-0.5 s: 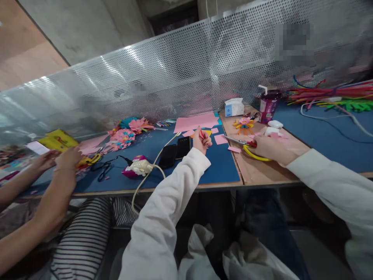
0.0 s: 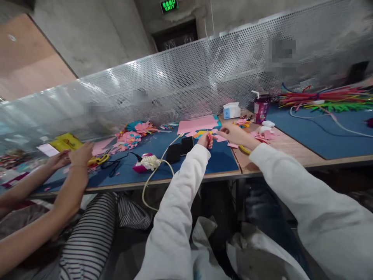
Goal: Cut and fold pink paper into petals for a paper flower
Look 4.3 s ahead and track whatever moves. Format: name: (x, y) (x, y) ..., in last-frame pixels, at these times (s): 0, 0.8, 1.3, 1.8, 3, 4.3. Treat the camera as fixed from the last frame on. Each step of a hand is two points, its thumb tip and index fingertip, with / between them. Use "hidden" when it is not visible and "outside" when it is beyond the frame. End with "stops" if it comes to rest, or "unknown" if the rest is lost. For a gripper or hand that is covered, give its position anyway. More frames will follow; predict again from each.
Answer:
right hand: (218, 134)/(220, 135) (215, 133)/(211, 130) (217, 135)/(212, 133) (213, 135)/(214, 135) (209, 140)/(210, 138) (210, 134)/(216, 134)

